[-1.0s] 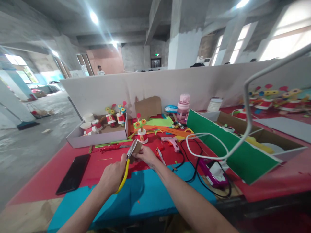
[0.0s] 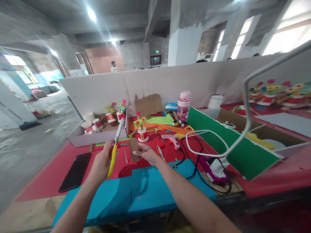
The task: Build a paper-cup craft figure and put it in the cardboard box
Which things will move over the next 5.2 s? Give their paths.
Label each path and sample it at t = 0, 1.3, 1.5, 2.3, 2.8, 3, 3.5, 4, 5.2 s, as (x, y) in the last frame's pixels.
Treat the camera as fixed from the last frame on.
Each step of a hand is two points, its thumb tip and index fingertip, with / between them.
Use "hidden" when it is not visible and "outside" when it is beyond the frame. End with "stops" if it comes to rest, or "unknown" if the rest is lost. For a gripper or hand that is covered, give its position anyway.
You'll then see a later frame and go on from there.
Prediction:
scissors with yellow and red handles: (115, 147) (129, 162) (130, 162) (131, 161) (131, 161) (131, 160) (131, 160) (131, 162) (135, 154)
small brown cardboard piece: (135, 150) (144, 137) stops
left hand: (118, 154)/(117, 143) (127, 168)/(128, 158) (127, 168)/(129, 158) (127, 168)/(130, 158) (128, 167)/(130, 156) (127, 167)/(130, 156) (128, 166)/(130, 159) (127, 170)/(130, 159) (129, 157)/(132, 151)
right hand: (133, 153)/(131, 148) (143, 139)/(142, 136) (142, 139)/(142, 137) (142, 139)/(142, 137) (143, 139)/(142, 137) (143, 139)/(142, 137) (143, 138)/(142, 136) (143, 138)/(142, 137) (145, 135)/(143, 137)

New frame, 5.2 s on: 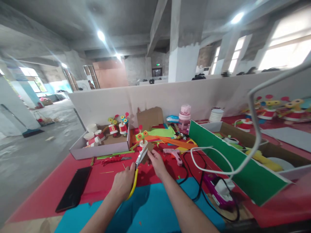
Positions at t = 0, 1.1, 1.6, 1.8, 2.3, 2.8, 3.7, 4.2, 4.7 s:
scissors with yellow and red handles: (136, 170) (139, 170) (140, 170) (137, 168) (138, 168) (138, 168) (137, 166) (127, 172) (116, 180)
small brown cardboard piece: (148, 151) (150, 151) (149, 151) (146, 154) (147, 154) (146, 154) (144, 157) (153, 153) (144, 155)
left hand: (130, 174)/(134, 167) (135, 174)/(138, 168) (134, 176)/(137, 168) (132, 175)/(135, 169) (132, 174)/(136, 168) (132, 174)/(135, 168) (131, 173)/(134, 167) (124, 177)/(127, 167) (118, 169)/(119, 165)
right hand: (147, 150)/(145, 152) (150, 148)/(148, 152) (149, 149)/(148, 154) (147, 151)/(146, 156) (146, 152)/(146, 157) (146, 152)/(145, 156) (143, 154)/(142, 158) (153, 149)/(152, 150) (142, 155)/(141, 153)

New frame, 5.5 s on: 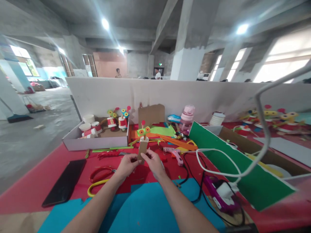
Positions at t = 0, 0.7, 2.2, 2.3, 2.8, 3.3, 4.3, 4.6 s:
small brown cardboard piece: (142, 151) (134, 150) (133, 153) (132, 153) (131, 150) (133, 151) (137, 156) (135, 153)
left hand: (144, 161)/(142, 162) (137, 153)/(135, 155) (138, 158)/(136, 159) (138, 158)/(136, 159) stops
right hand: (141, 154)/(140, 153) (137, 159)/(136, 157) (138, 156)/(138, 162) (139, 156)/(139, 163) (139, 156)/(138, 158) (137, 157)/(138, 161) (138, 160)/(139, 161) (138, 159)/(138, 158)

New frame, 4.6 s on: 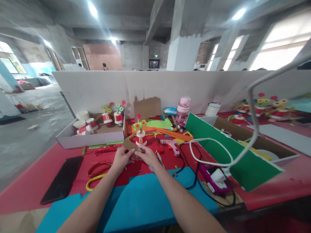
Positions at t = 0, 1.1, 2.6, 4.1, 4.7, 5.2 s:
small brown cardboard piece: (131, 146) (130, 147) (131, 148) (139, 156) (132, 150) (132, 149)

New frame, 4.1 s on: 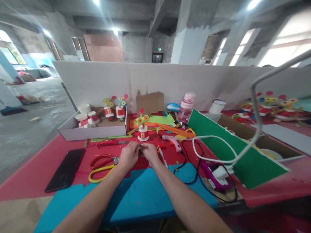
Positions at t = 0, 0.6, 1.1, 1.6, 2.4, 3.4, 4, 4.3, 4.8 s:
small brown cardboard piece: (140, 151) (133, 145) (134, 144) (135, 145) (135, 144) (136, 145) stops

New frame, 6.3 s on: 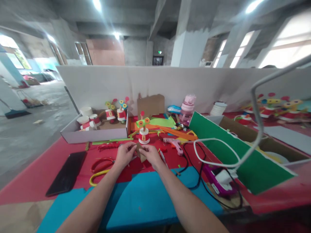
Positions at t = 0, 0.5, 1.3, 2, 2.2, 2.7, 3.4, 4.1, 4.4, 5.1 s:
left hand: (137, 147)/(138, 148) (137, 147)/(140, 150) (137, 146)/(139, 146) (138, 150)/(140, 151) (139, 151)/(143, 152) (137, 147)/(139, 148) (136, 148)/(138, 148) (138, 149)/(142, 150) (136, 148)/(139, 148) (138, 149)/(140, 148)

